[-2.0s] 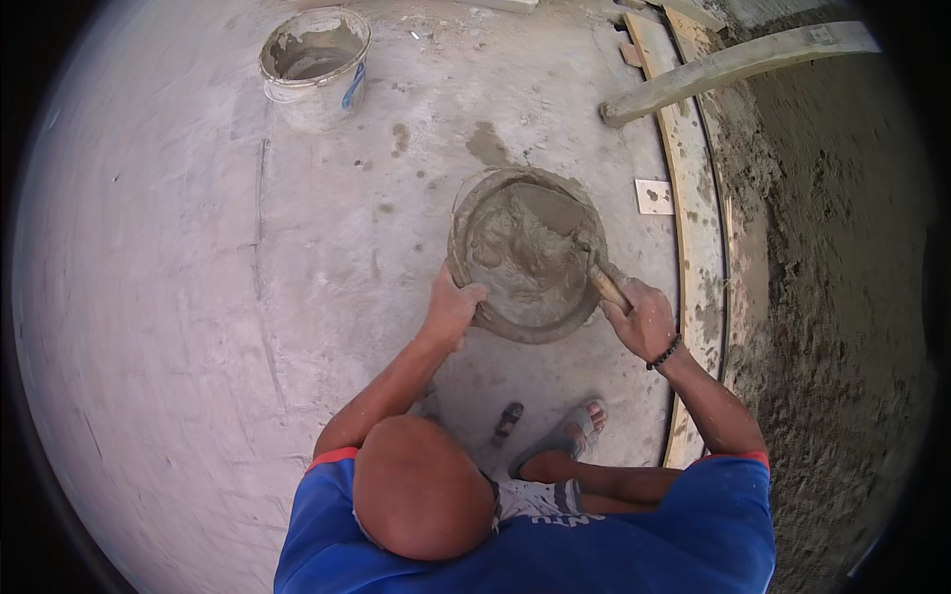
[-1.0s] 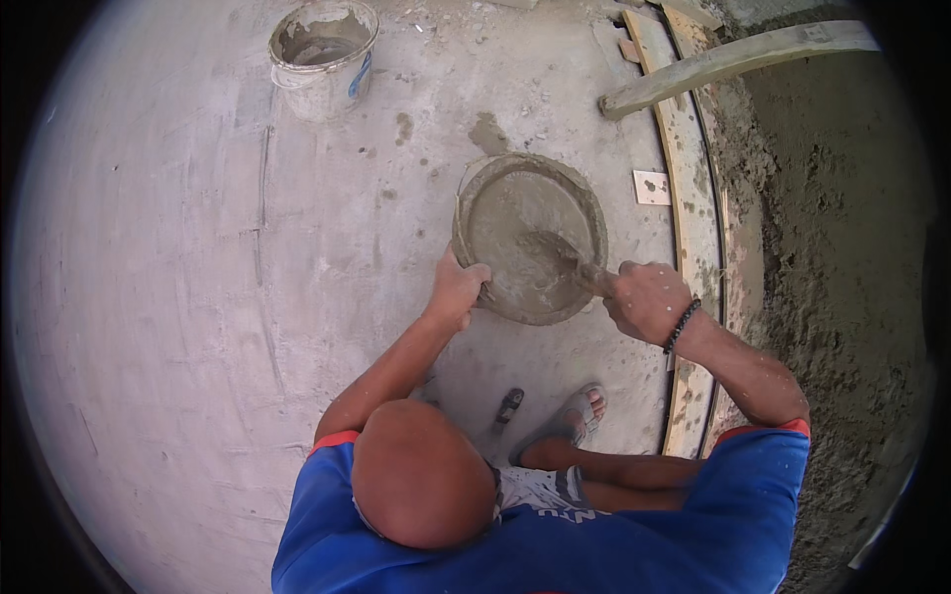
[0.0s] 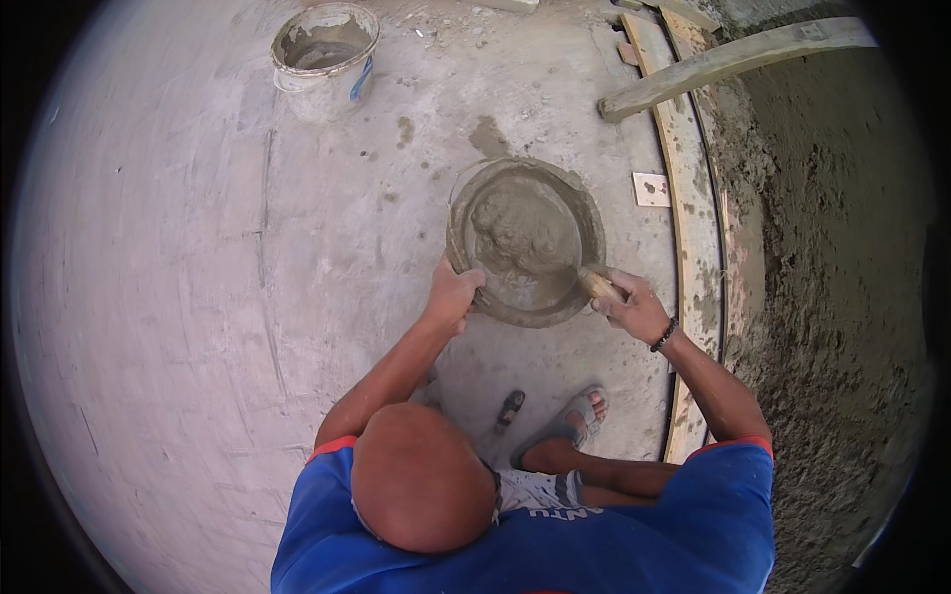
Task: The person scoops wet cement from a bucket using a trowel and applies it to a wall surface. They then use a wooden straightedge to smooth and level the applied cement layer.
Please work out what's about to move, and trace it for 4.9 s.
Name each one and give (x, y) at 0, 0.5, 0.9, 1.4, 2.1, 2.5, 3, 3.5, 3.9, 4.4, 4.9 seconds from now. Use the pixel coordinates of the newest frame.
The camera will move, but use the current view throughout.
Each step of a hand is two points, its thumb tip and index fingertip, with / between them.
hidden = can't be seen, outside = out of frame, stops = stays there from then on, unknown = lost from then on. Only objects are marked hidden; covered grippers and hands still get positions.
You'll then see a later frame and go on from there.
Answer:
wooden-handled cement trowel: (578, 273) (555, 254) (596, 209) (567, 275) (579, 233) (592, 200) (578, 265) (566, 282) (584, 230) (580, 265) (584, 251)
right hand: (593, 304)/(588, 274) (591, 304)/(579, 284) (630, 247)/(623, 236) (566, 304)/(556, 282) (613, 294)/(613, 274) (636, 243)/(628, 231) (593, 284)/(584, 274) (586, 310)/(576, 281) (618, 293)/(612, 276) (624, 302)/(607, 286) (598, 278)/(595, 269)

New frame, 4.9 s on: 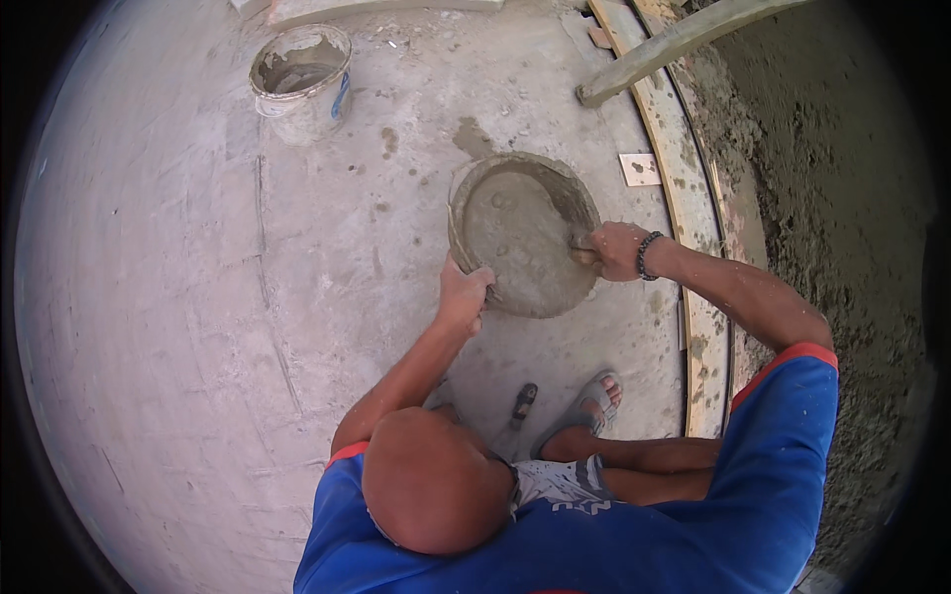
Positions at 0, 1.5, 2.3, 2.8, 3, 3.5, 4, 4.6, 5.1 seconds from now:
round grey cement bucket: (525, 235) (524, 237) (517, 235) (516, 232) (515, 236) (528, 232) (519, 236) (630, 493) (645, 581)
wooden-handled cement trowel: (578, 238) (574, 247) (563, 244) (566, 237) (562, 250) (574, 247) (741, 398) outside outside
left hand: (492, 273)/(476, 241) (484, 274)/(459, 231) (478, 274)/(454, 233) (448, 211)/(428, 190) (451, 202)/(441, 188) (462, 172)/(473, 175) (498, 233)/(500, 235) (641, 483)/(626, 481) (666, 560)/(655, 564)
right hand: (595, 264)/(592, 255) (591, 264)/(582, 256) (603, 285)/(597, 257) (608, 271)/(593, 257) (606, 284)/(592, 273) (617, 286)/(603, 269) (733, 458)/(738, 422) outside outside

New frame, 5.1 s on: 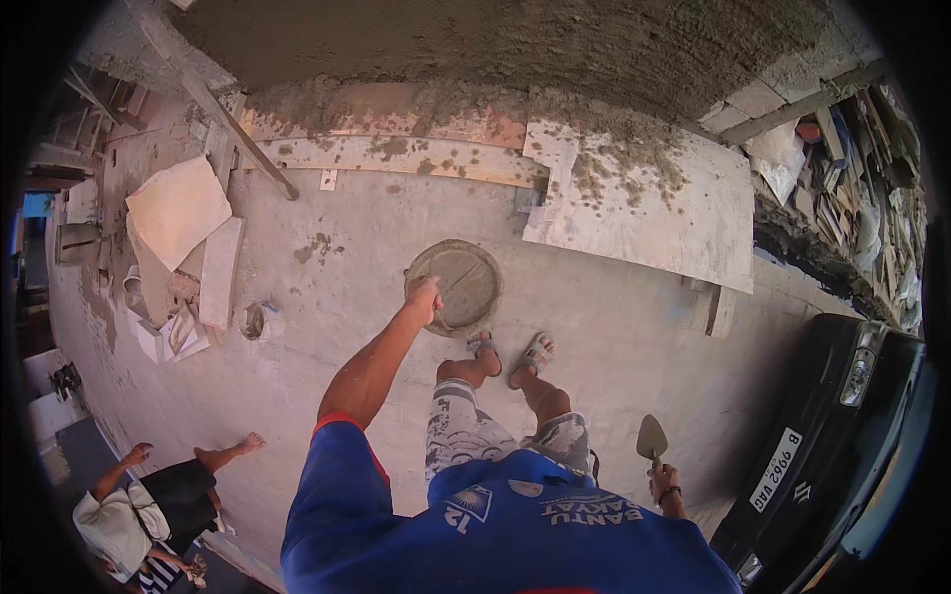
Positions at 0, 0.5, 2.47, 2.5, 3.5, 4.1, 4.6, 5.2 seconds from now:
round grey cement bucket: (453, 288) (462, 249) (477, 197) (475, 199) stops
wooden-handled cement trowel: (654, 451) (647, 397) (497, 202) (494, 205) (490, 188) (502, 197) stops
left hand: (436, 277)/(436, 282) (475, 245)/(472, 250) (451, 211)/(449, 210) (449, 215)/(446, 214) stops
right hand: (651, 470)/(651, 472) (648, 423)/(651, 424) (499, 207)/(501, 203) (497, 210)/(501, 207) (507, 196)/(508, 191) stops

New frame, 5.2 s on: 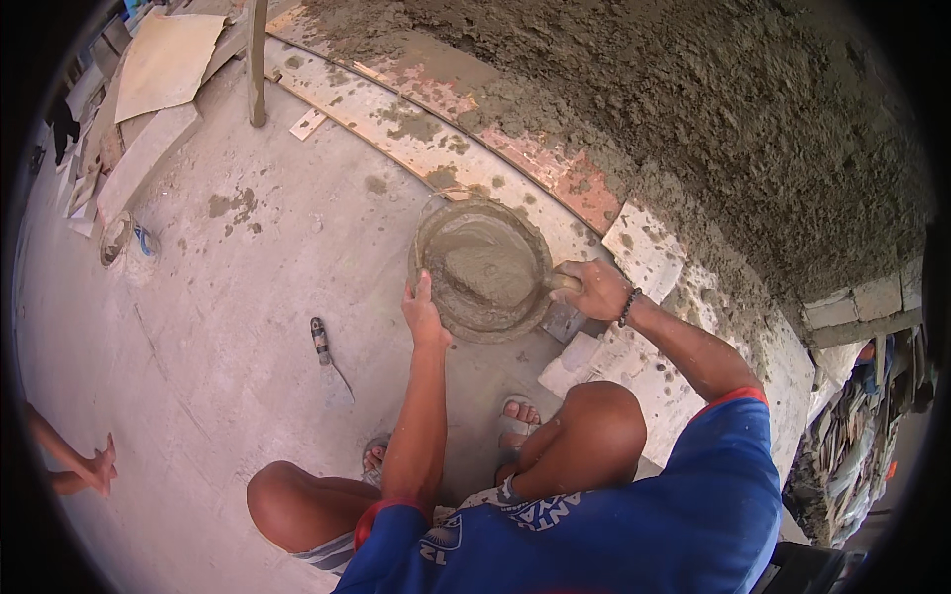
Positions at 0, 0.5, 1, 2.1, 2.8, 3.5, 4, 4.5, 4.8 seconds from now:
wooden-handled cement trowel: (538, 284) (569, 146) (603, 139) (536, 188) (568, 162) (531, 281) (513, 141) outside (540, 212)
right hand: (557, 295)/(558, 274) (615, 155)/(608, 152) (644, 165)/(639, 152) (592, 205)/(594, 177) (622, 181)/(608, 151) (563, 294)/(557, 275) (574, 155)/(570, 131) (645, 17)/(651, 14) (599, 230)/(580, 201)

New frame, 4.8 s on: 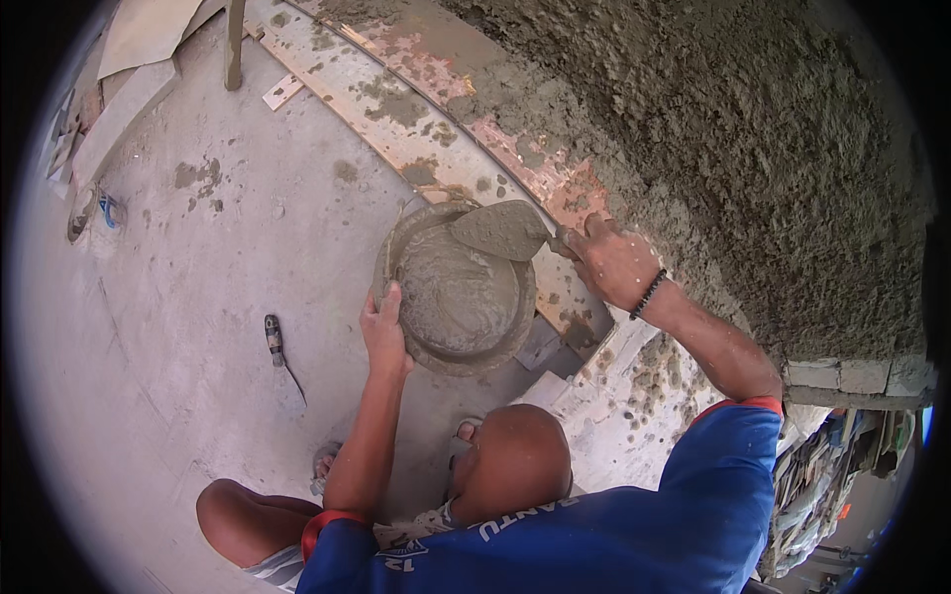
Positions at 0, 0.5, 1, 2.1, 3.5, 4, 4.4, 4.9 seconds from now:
wooden-handled cement trowel: (528, 235) (508, 309) (548, 249) (503, 312) (533, 252) (495, 298) (642, 177) (707, 127)
left hand: (395, 284)/(398, 276) (395, 279)/(396, 268) (382, 283)/(382, 278) (415, 287)/(406, 267) (412, 291)/(400, 272) (407, 290)/(396, 273) (389, 298)/(379, 279) (394, 292)/(387, 288)
right hand: (592, 267)/(578, 229) (528, 329)/(524, 304) (606, 286)/(610, 254) (523, 336)/(518, 311) (583, 295)/(579, 267) (536, 332)/(534, 305) (700, 235)/(692, 202) (742, 166)/(738, 151)

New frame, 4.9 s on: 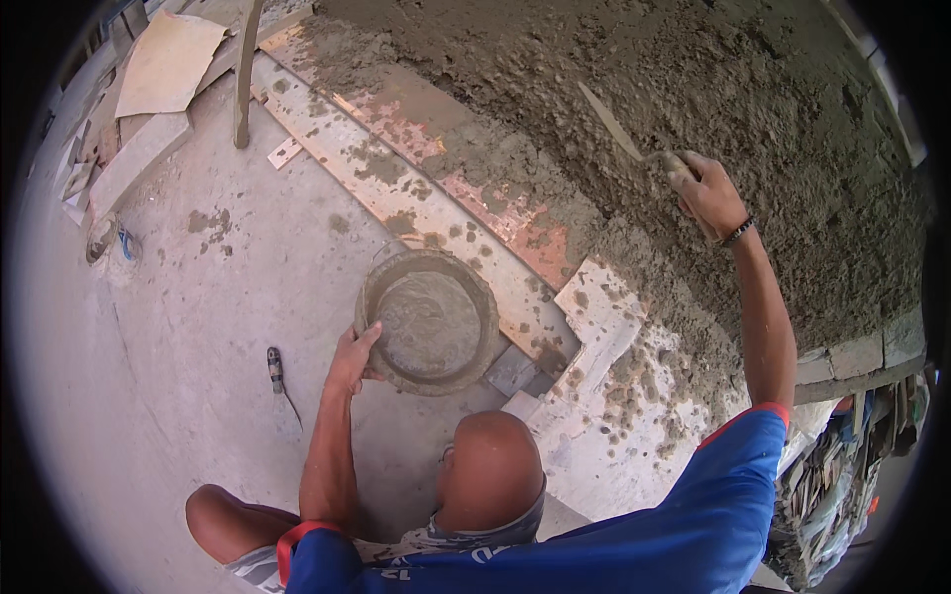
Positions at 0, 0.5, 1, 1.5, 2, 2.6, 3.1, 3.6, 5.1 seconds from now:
round grey cement bucket: (428, 322) (437, 320) (430, 322) (434, 326) (439, 326) (431, 323) (409, 291) (479, 245) (422, 40)
wooden-handled cement trowel: (635, 150) (484, 335) (486, 255) (684, 36) (488, 284) (461, 319) (588, 86) (702, 37) outside
left hand: (380, 321)/(376, 321) (395, 316)/(393, 315) (381, 322)/(380, 321) (383, 325)/(383, 326) (396, 345)/(397, 341) (394, 358)/(391, 333) (353, 351)/(348, 320) (376, 328)/(371, 283) (290, 56)/(314, 64)
right hand: (669, 176)/(668, 165) (501, 346)/(494, 329) (549, 279)/(543, 239) (706, 61)/(710, 61) (543, 309)/(533, 284) (507, 347)/(501, 325) (669, 105)/(645, 98) (780, 81)/(758, 67) outside

